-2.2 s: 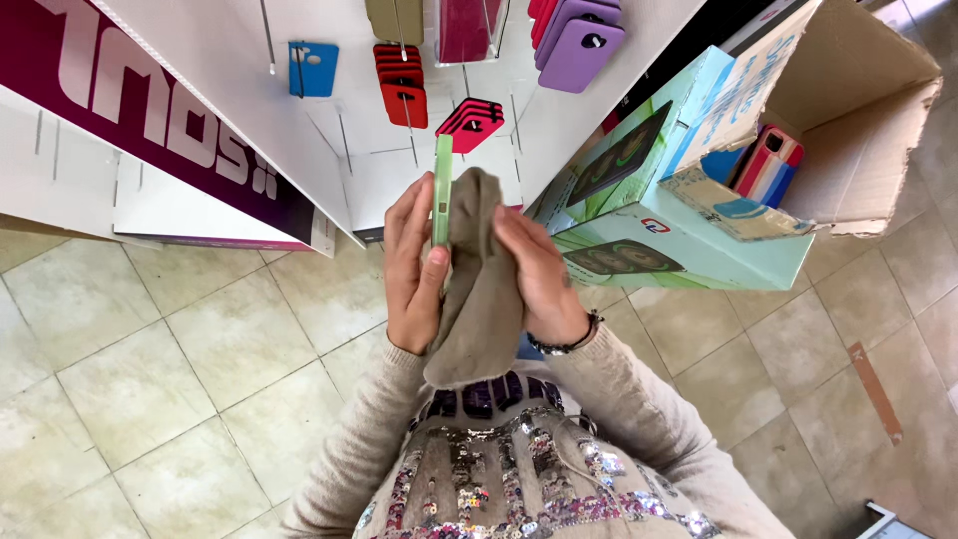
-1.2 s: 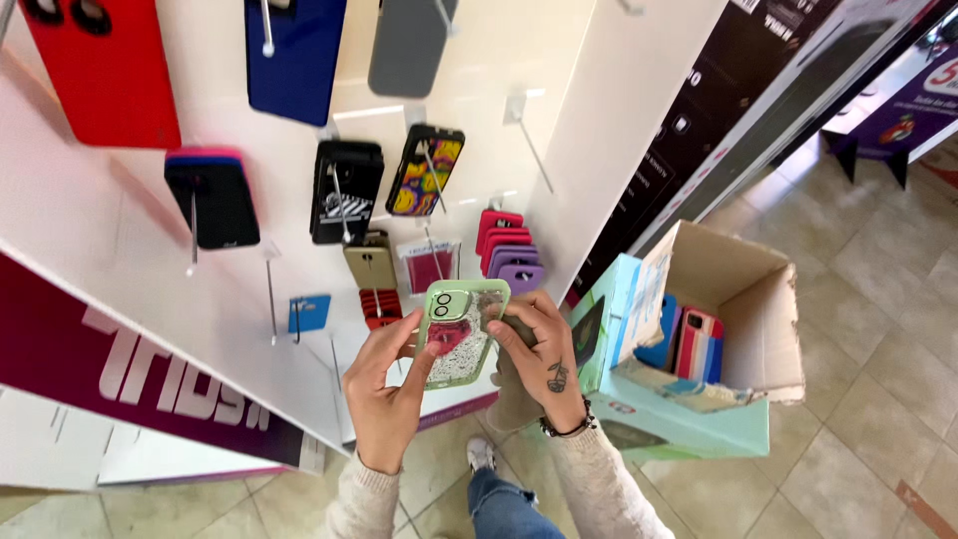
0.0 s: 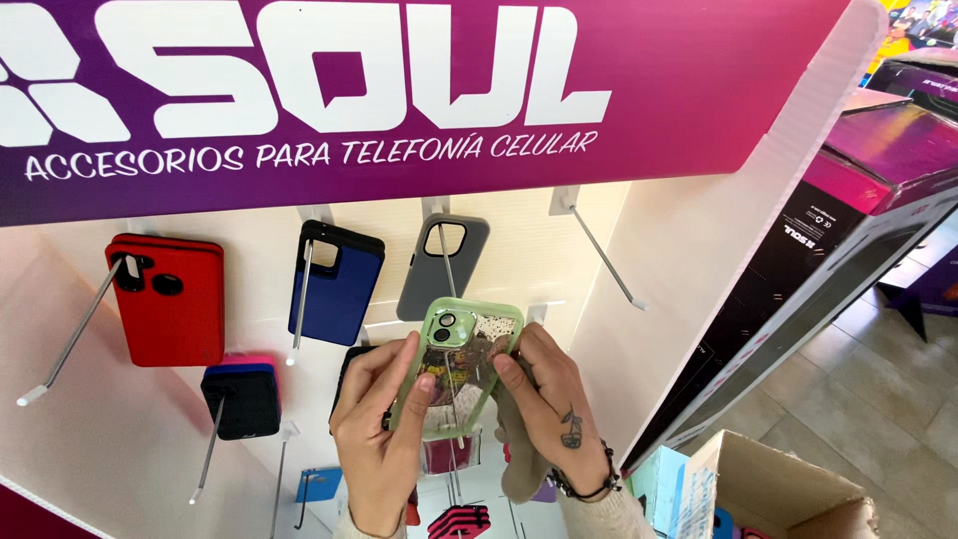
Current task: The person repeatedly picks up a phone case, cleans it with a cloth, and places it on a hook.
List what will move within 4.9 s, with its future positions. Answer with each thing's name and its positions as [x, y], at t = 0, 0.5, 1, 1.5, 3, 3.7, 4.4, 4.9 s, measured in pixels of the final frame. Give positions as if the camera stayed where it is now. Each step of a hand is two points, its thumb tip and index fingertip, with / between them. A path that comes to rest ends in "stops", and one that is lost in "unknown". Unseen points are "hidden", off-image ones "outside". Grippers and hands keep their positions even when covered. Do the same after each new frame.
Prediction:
green-edged clear phone case: [460, 367] [447, 289] [441, 263] [440, 266] hidden hidden hidden hidden
gray-brown cleaning cloth: [518, 449] [491, 371] [480, 348] [482, 356] outside outside outside outside
left hand: [423, 377]/[412, 336] [417, 305]/[401, 274] [434, 303]/[409, 261] [447, 321]/[404, 265] outside outside outside outside
right hand: [500, 353]/[495, 368] [478, 281]/[489, 308] [471, 263]/[473, 280] [464, 285]/[482, 276] outside outside outside outside

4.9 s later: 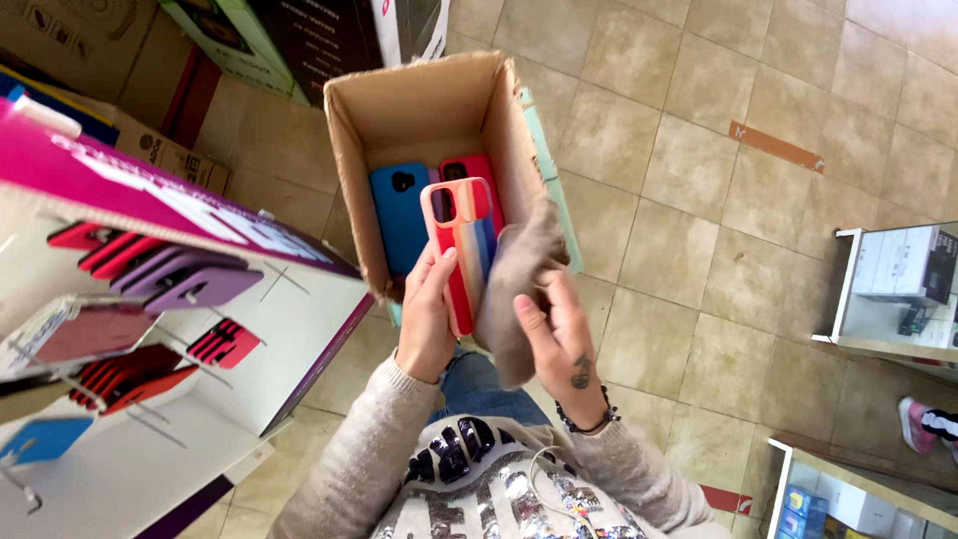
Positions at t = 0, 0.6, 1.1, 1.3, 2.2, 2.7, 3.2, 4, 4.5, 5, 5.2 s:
gray-brown cleaning cloth: [518, 284] [386, 449] outside outside outside outside outside outside outside outside outside
rainbow striped phone case: [463, 247] [386, 388] outside outside outside outside outside outside outside outside outside
left hand: [456, 246]/[467, 222] [363, 426]/[396, 415] outside outside outside outside outside outside outside outside outside
right hand: [521, 297]/[516, 277] outside/[367, 493] outside outside outside outside outside/[161, 529] outside outside outside outside

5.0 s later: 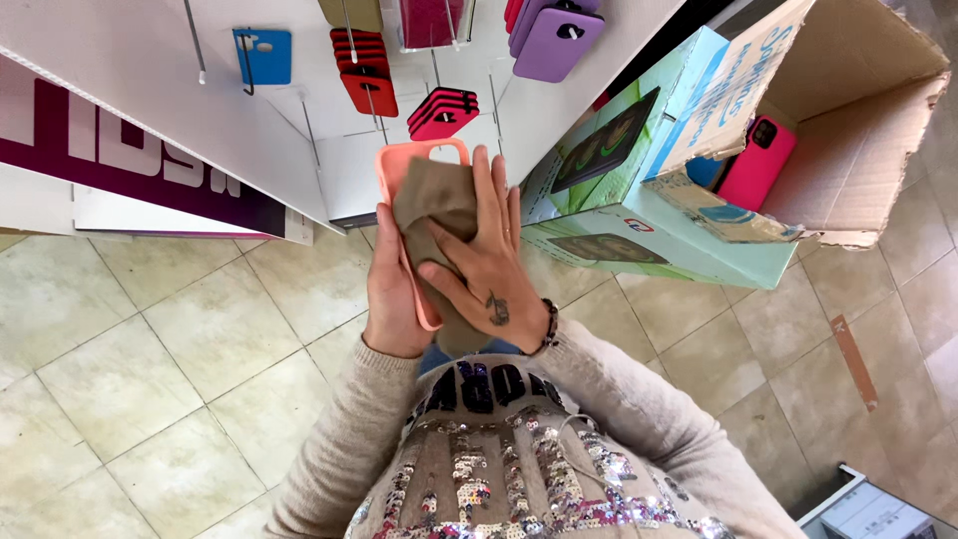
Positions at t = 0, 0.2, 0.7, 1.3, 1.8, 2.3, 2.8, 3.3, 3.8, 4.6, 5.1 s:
gray-brown cleaning cloth: [443, 232] [434, 208] [455, 236] [446, 206] [436, 256] [419, 264] [417, 247] [436, 210] [434, 246] [551, 214] [411, 278]
rainbow striped phone case: [407, 225] [423, 283] [415, 227] [414, 228] [383, 205] [383, 189] [369, 197] [387, 215] [385, 218] [388, 227] [391, 202]
left hand: [375, 205]/[448, 175] [395, 216]/[429, 165] [417, 215]/[401, 169] [426, 217]/[406, 158] [381, 205]/[361, 158] [363, 219]/[411, 168] [335, 198]/[427, 162] [402, 231]/[381, 174] [384, 215]/[362, 168] [376, 207]/[339, 161] [378, 231]/[408, 193]
right hand: [417, 267]/[415, 222] [408, 213]/[396, 183] [441, 229]/[441, 184] [427, 217]/[428, 158] [433, 279]/[439, 244] [419, 294]/[390, 240] [412, 294]/[389, 251] [412, 211]/[420, 181] [432, 273]/[427, 245] [601, 229]/[586, 187] [399, 397]/[390, 347]

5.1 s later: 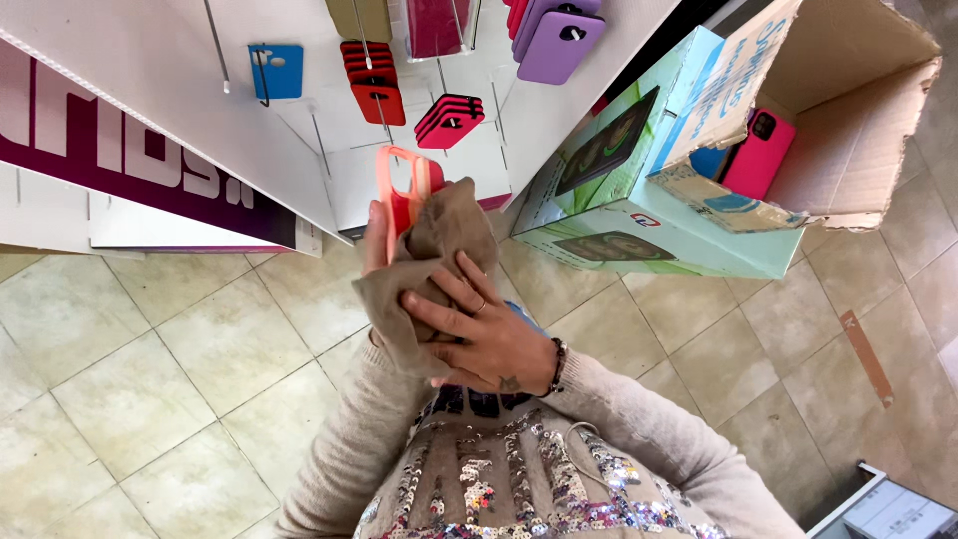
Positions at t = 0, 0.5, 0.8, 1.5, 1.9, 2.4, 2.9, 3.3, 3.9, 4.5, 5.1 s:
gray-brown cleaning cloth: [430, 273] [443, 177] [501, 181] [525, 232] outside outside outside outside outside [583, 222] [686, 309]
rainbow striped phone case: [407, 202] [441, 292] [426, 233] [514, 132] outside outside outside outside outside outside hidden
left hand: [395, 231]/[421, 196] [433, 287]/[454, 235] [408, 266]/[418, 204] [485, 162]/[478, 74] outside outside outside outside outside [562, 212]/[564, 203] [685, 240]/[701, 228]
right hand: [422, 387]/[411, 340] [429, 237]/[423, 171] [517, 219]/[519, 189] [547, 143]/[548, 172] outside outside outside outside outside [580, 260]/[590, 222] [755, 306]/[740, 275]

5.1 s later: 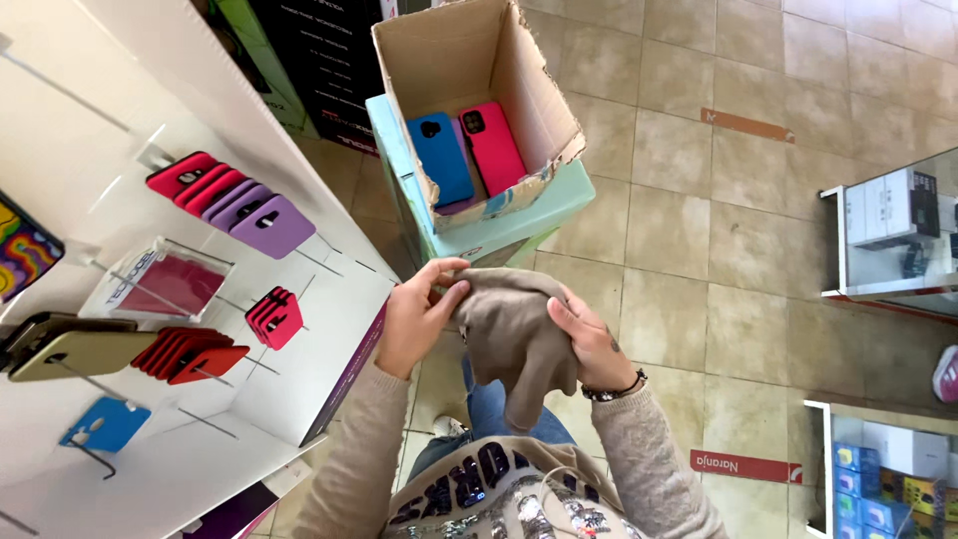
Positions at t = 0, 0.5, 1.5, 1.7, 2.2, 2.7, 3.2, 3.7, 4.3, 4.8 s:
gray-brown cleaning cloth: [512, 332] [549, 224] [542, 199] [554, 194] [529, 194] [474, 376] [337, 510] [234, 517] [196, 474] [255, 504]
hot pink phone case with black interior: [493, 148] [493, 148] [496, 127] [482, 119] [519, 142] hidden hidden hidden hidden hidden
left hand: [465, 285]/[467, 265] [519, 165]/[496, 150] [496, 159]/[483, 130] [490, 145]/[461, 121] [512, 196]/[518, 166] unknown
right hand: [544, 293]/[522, 271] [581, 186]/[581, 186] [562, 168]/[552, 162] [585, 166]/[582, 161] [517, 262]/[528, 247] [486, 466]/[456, 426] outside/[266, 521] [226, 522]/[161, 505] [196, 515]/[127, 486] [286, 532]/[223, 497]

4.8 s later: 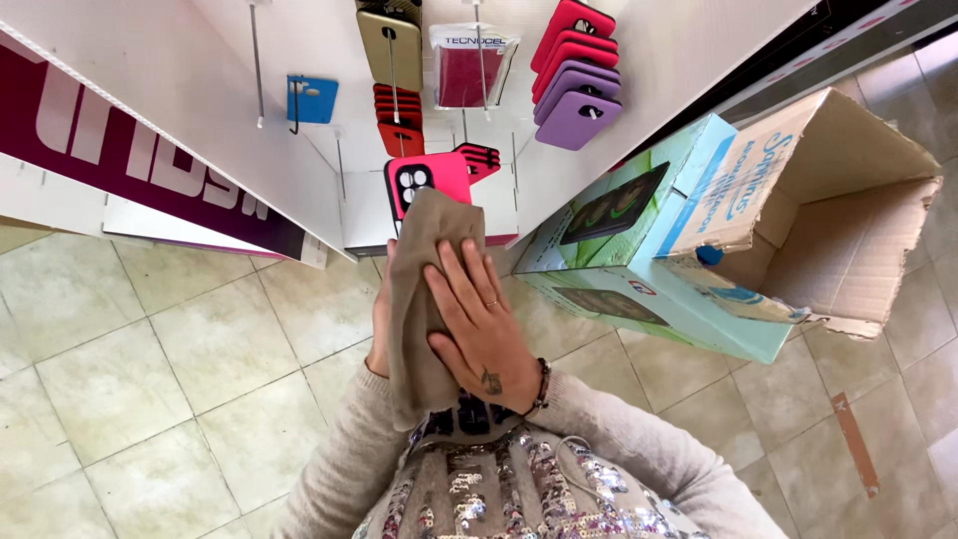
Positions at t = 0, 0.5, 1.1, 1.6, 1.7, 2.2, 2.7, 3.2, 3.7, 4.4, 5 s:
gray-brown cleaning cloth: [430, 292] [439, 260] [455, 260] [447, 303] [471, 281] [431, 321] [437, 337] [494, 260] [507, 251] [467, 324] [471, 309]
hot pink phone case with black interior: hidden hidden hidden hidden hidden hidden [441, 222] [465, 304] [476, 322] [429, 247] [440, 279]
right hand: [424, 331]/[421, 264] [436, 240]/[444, 172] [442, 242]/[437, 180] [446, 314]/[431, 262] [444, 283]/[429, 229] [427, 360]/[417, 318] [411, 387]/[406, 349] [498, 267]/[497, 210] [534, 195]/[511, 227] [463, 344]/[442, 304] [481, 262]/[474, 228]

